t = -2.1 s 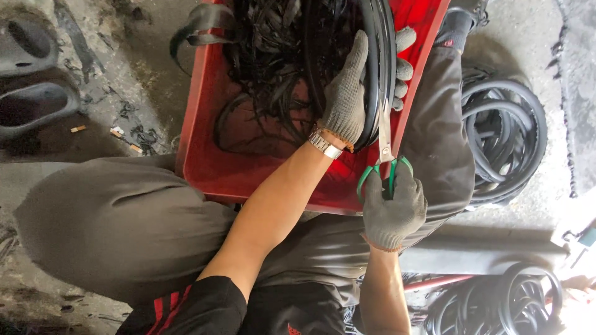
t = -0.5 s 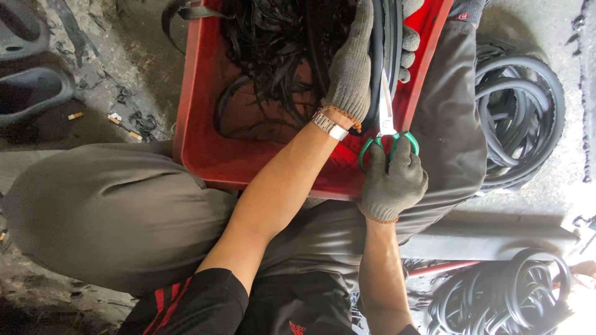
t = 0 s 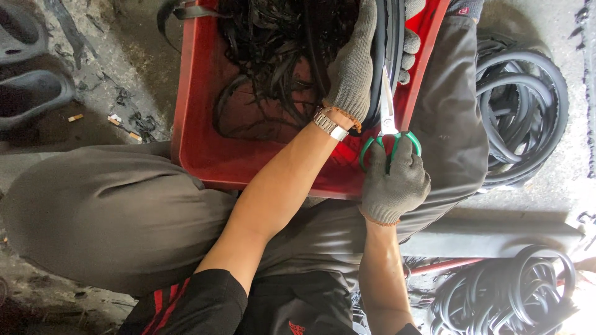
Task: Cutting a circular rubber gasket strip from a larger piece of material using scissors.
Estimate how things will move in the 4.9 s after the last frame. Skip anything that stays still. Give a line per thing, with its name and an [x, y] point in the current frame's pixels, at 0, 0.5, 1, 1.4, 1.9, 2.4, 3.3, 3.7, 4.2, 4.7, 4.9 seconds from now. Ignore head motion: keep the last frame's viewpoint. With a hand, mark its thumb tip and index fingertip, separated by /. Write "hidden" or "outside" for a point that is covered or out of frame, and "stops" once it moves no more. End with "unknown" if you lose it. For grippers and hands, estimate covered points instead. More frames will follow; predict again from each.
green-handled scissors: [388, 127] [392, 121] [393, 127] [393, 120] [392, 118] [380, 131] [394, 144] [393, 140] [394, 140] [393, 130] [393, 128]
black rubber gasket ring: [388, 47] [391, 46] [397, 46] [398, 44] [396, 43] [383, 47] [411, 68] [406, 67] [401, 65] stops
left hand: [374, 6]/[393, 32] [372, 9]/[419, 11] [379, 14]/[426, 20] [382, 16]/[427, 21] [380, 15]/[424, 24] outside/[404, 7] [396, 27]/[431, 59] [393, 23]/[426, 42] [394, 25]/[426, 48] [391, 23]/[425, 40] [390, 19]/[420, 35]
right hand: [372, 142]/[396, 137] [376, 139]/[404, 132] [377, 146]/[408, 134] [375, 137]/[405, 131] [374, 135]/[405, 130] [367, 150]/[396, 139] [375, 160]/[407, 153] [374, 157]/[404, 151] [377, 155]/[401, 150] [374, 146]/[410, 136] [375, 146]/[407, 138]

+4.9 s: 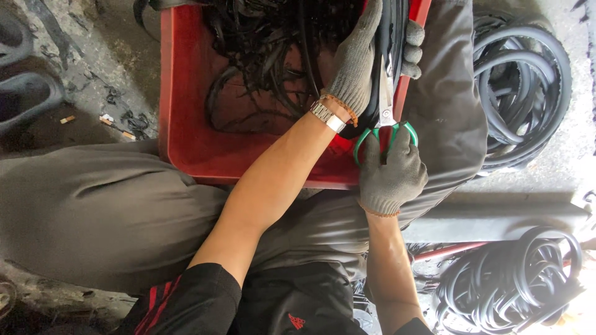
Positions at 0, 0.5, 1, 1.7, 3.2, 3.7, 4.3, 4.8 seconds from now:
green-handled scissors: [386, 116] [392, 125] [391, 123] [391, 112] [388, 113] [391, 110] [388, 129] [388, 121]
left hand: [375, 1]/[409, 16] [380, 6]/[416, 38] [383, 12]/[418, 35] [381, 15]/[415, 8] [386, 8]/[424, 32] [383, 4]/[416, 23] [373, 2]/[410, 13] [376, 4]/[413, 15]
right hand: [367, 135]/[400, 125] [375, 143]/[397, 142] [375, 140]/[396, 137] [376, 129]/[397, 130] [368, 130]/[403, 121] [373, 126]/[398, 123] [373, 148]/[400, 137] [372, 139]/[397, 133]

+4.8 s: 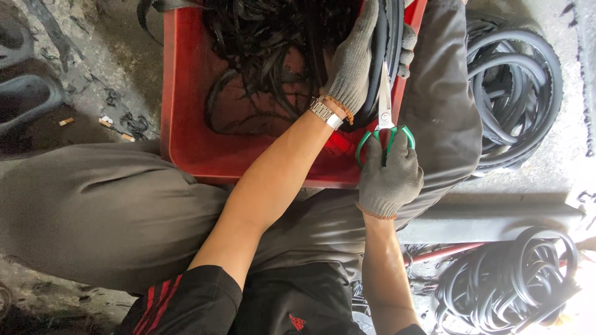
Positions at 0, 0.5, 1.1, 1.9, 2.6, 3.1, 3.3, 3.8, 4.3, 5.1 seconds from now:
green-handled scissors: [385, 119] [387, 112] [393, 100] [380, 113] [385, 103] [389, 101] [391, 99] [390, 96] [380, 114] [372, 119]
black rubber gasket ring: [386, 45] [389, 44] [389, 43] [377, 41] [380, 39] [384, 41] [385, 40] [383, 41] [379, 34] [375, 39]
left hand: [372, 5]/[408, 16] [376, 9]/[411, 33] [378, 11]/[411, 36] outside/[390, 8] [365, 4]/[400, 16] [373, 9]/[406, 31] [370, 12]/[406, 10] [364, 8]/[404, 3] outside outside/[387, 3]
right hand: [369, 137]/[394, 131] [370, 128]/[394, 128] [377, 121]/[402, 118] [366, 133]/[395, 120] [370, 122]/[395, 119] [375, 121]/[400, 117] [377, 119]/[402, 114] [377, 118]/[406, 106] [367, 135]/[396, 120] [358, 139]/[376, 138]

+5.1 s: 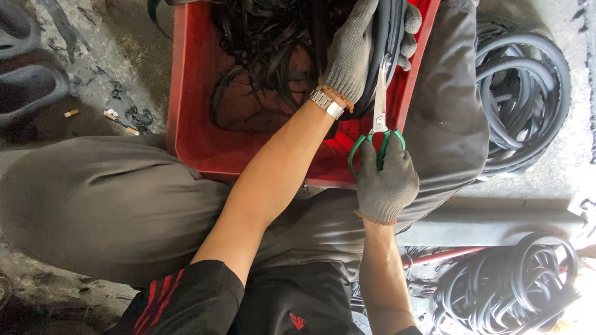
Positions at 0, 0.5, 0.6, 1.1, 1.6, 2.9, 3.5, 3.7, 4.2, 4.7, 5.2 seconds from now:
green-handled scissors: [379, 123] [383, 118] [385, 120] [385, 118] [385, 113] [383, 104] [388, 104] [389, 112] [389, 105] [391, 99] [394, 90]
left hand: outside/[399, 6] outside/[401, 4] outside/[402, 3] outside/[403, 8] outside/[405, 6] [371, 0]/[401, 8] outside/[402, 5] outside/[401, 1] outside/[406, 9] [378, 0]/outside outside/[409, 13]
right hand: [364, 142]/[383, 141] [368, 135]/[388, 133] [370, 137]/[390, 133] [369, 138]/[398, 126] [368, 131]/[391, 130] [364, 122]/[395, 115] [371, 122]/[395, 117] [375, 131]/[400, 121] [372, 124]/[399, 119] [374, 117]/[401, 112] [375, 109]/[404, 105]

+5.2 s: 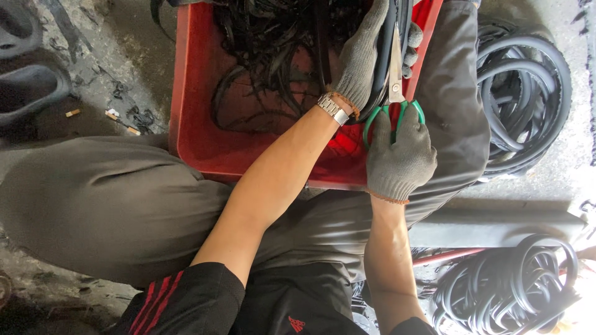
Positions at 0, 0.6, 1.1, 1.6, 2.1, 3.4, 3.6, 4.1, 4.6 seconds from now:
green-handled scissors: [396, 92] [444, 87] [385, 99] [389, 93] [426, 105] [397, 110] [381, 116] [370, 104] [392, 113]
black rubber gasket ring: [391, 39] [380, 46] [384, 35] [384, 35] [388, 42] [370, 44] [363, 39] [362, 37] [378, 42]
left hand: [382, 2]/[412, 15] outside/[403, 9] outside/[394, 9] outside/[401, 5] outside outside outside outside outside/[389, 2]
right hand: [378, 111]/[406, 106] [448, 106]/[429, 100] [369, 118]/[402, 105] [371, 114]/[403, 108] [416, 124]/[417, 111] [390, 133]/[410, 118] [371, 136]/[401, 118] [357, 123]/[383, 116] [380, 133]/[411, 117]

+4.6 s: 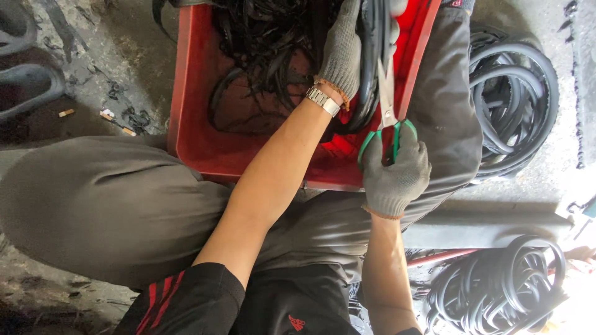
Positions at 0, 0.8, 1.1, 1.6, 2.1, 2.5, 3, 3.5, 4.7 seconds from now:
green-handled scissors: [387, 115] [381, 107] [382, 106] [387, 111] [385, 102] [387, 106] [383, 104] [389, 100] [383, 103]
left hand: outside/[385, 9] outside/[391, 10] outside/[391, 11] outside/[397, 3] [366, 3]/[401, 5] [364, 0]/[401, 7] [367, 6]/[399, 15] [368, 4]/[400, 12] [356, 9]/[382, 26]
right hand: [377, 134]/[406, 120] [365, 125]/[394, 118] [367, 126]/[393, 121] [375, 131]/[402, 117] [372, 121]/[401, 111] [374, 123]/[402, 114] [370, 123]/[400, 116] [375, 120]/[398, 123] [370, 124]/[395, 121]

